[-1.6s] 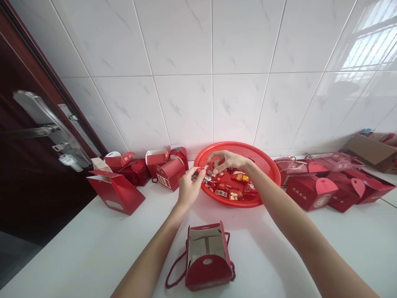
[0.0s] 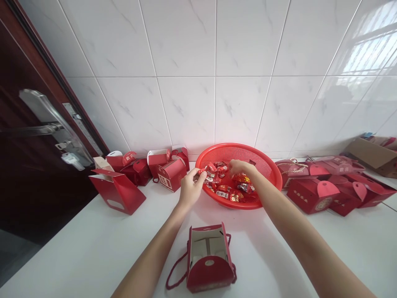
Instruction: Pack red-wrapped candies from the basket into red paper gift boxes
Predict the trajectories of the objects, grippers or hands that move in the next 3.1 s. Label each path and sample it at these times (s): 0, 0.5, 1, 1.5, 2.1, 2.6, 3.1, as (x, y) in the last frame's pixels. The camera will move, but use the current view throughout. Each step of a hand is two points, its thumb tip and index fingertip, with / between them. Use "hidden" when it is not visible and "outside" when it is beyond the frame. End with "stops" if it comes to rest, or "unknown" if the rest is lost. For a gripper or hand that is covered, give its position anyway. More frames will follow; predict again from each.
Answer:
dark-wrapped candy: hidden hidden (223, 173) (220, 166) (221, 169) (220, 161) (230, 180)
right hand: (227, 181)/(228, 174) (232, 192)/(228, 182) (219, 172)/(222, 170) (215, 162)/(216, 163) (213, 163)/(213, 164) (215, 155)/(215, 156) (223, 174)/(222, 175)

